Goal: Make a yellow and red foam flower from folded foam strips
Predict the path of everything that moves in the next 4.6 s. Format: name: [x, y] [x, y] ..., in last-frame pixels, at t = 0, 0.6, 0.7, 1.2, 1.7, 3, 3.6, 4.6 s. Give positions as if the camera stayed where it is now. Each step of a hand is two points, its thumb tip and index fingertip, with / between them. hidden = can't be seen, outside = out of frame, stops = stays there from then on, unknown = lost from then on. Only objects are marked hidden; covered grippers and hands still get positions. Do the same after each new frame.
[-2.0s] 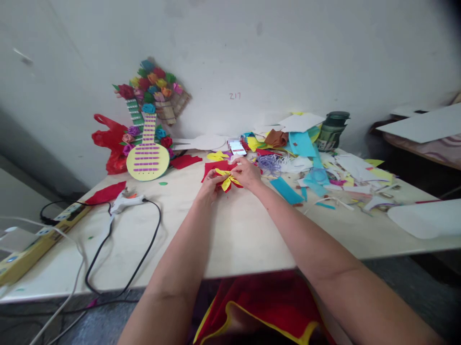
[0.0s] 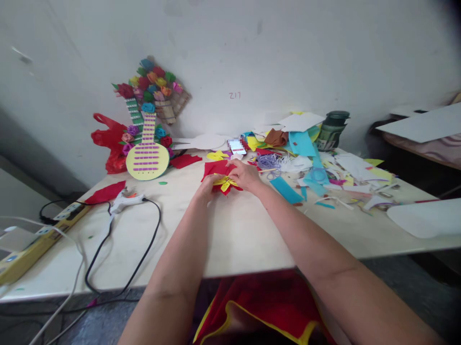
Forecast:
thin wooden stick: hidden hidden hidden hidden hidden [239, 161] [251, 163] hidden

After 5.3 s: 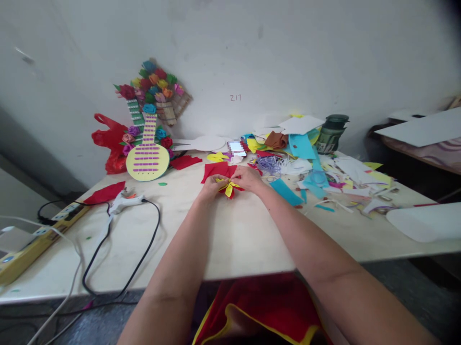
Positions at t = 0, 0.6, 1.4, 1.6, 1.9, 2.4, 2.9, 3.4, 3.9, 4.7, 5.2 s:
yellow and red foam flower: [230, 187] [225, 182] [224, 180] [224, 180] [224, 179] [224, 179] [223, 178] [224, 180] stops
left hand: [231, 180]/[227, 180] [220, 174]/[223, 173] [224, 178]/[225, 173] stops
right hand: [232, 179]/[231, 181] [230, 175]/[227, 176] [229, 173]/[226, 174] [230, 173]/[227, 175] [229, 173]/[227, 175] [233, 168]/[237, 178] [233, 174]/[228, 172] [231, 176]/[226, 174] stops

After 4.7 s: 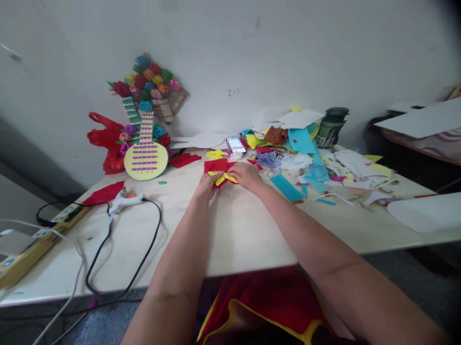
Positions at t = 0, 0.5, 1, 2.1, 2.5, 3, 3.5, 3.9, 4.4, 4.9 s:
yellow and red foam flower: [223, 177] [224, 178] [224, 177] [223, 177] [221, 175] [214, 173] [219, 173] [223, 175] [226, 177] [228, 179]
left hand: [225, 173]/[222, 172] [225, 174]/[223, 174] [224, 175]/[224, 173] [225, 172]/[223, 172] [221, 170]/[220, 171] [213, 167]/[211, 168] [218, 171]/[215, 167] [222, 172]/[221, 168] [225, 174]/[224, 169] [229, 177]/[229, 172]
right hand: [230, 172]/[228, 173] [232, 173]/[228, 173] [231, 172]/[226, 170] [230, 173]/[226, 170] [232, 170]/[231, 172] [244, 164]/[244, 167] [256, 166]/[256, 165] [241, 163]/[242, 168] [232, 168]/[232, 169] [231, 171]/[232, 172]

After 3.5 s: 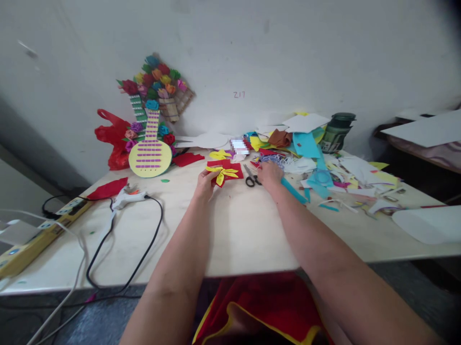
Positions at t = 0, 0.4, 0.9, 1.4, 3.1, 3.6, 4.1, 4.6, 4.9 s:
yellow and red foam flower: [222, 173] [226, 175] [229, 177] [231, 180] [230, 174] [234, 173] [236, 178] stops
left hand: [221, 171]/[218, 168] [225, 173]/[224, 168] [228, 174]/[227, 170] [232, 178]/[232, 173] [231, 175]/[226, 164] [236, 177]/[226, 159] [231, 174]/[230, 167] [229, 175]/[227, 167] [231, 175]/[228, 170]
right hand: [259, 168]/[259, 167] [245, 164]/[245, 170] [235, 169]/[235, 170] [234, 172]/[234, 173] [243, 164]/[244, 171] [238, 169]/[237, 165] unknown

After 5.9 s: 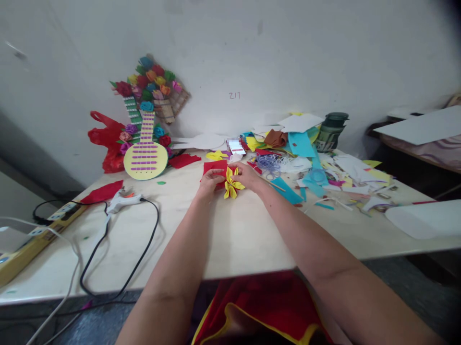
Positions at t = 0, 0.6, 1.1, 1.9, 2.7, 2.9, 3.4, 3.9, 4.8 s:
yellow and red foam flower: [232, 183] [234, 180] [233, 178] [233, 178] [233, 177] [233, 177] [234, 176] [234, 172] [226, 174]
left hand: [226, 178]/[222, 172] [224, 174]/[221, 173] [227, 178]/[225, 180] [228, 179]/[226, 180] [227, 175]/[224, 181] [227, 176]/[224, 182] [228, 176]/[225, 181] [224, 171]/[223, 170] [228, 176]/[224, 169]
right hand: [233, 178]/[227, 167] [233, 173]/[233, 165] [234, 171]/[236, 164] [234, 170]/[235, 164] [234, 169]/[236, 162] [234, 169]/[236, 162] [234, 169]/[236, 162] [236, 167]/[242, 155] [230, 170]/[237, 159]

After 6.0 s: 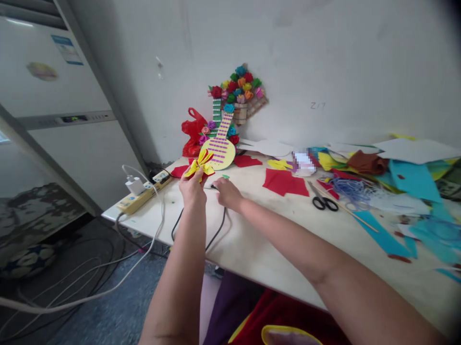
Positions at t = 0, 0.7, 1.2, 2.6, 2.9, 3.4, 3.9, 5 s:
yellow and red foam flower: [200, 164] [179, 153] [255, 156] [273, 179] stops
white hot glue gun: [211, 182] [208, 170] [298, 129] [314, 181] stops
left hand: [203, 168]/[195, 163] [181, 155]/[173, 149] [257, 159]/[249, 154] [275, 181]/[270, 177] [271, 176]/[270, 176] stops
right hand: [218, 194]/[212, 186] [209, 179]/[209, 174] [287, 131]/[286, 134] [296, 186]/[297, 192] [295, 187]/[298, 194] [292, 188]/[297, 196] [292, 189]/[297, 194] [289, 188]/[297, 195]

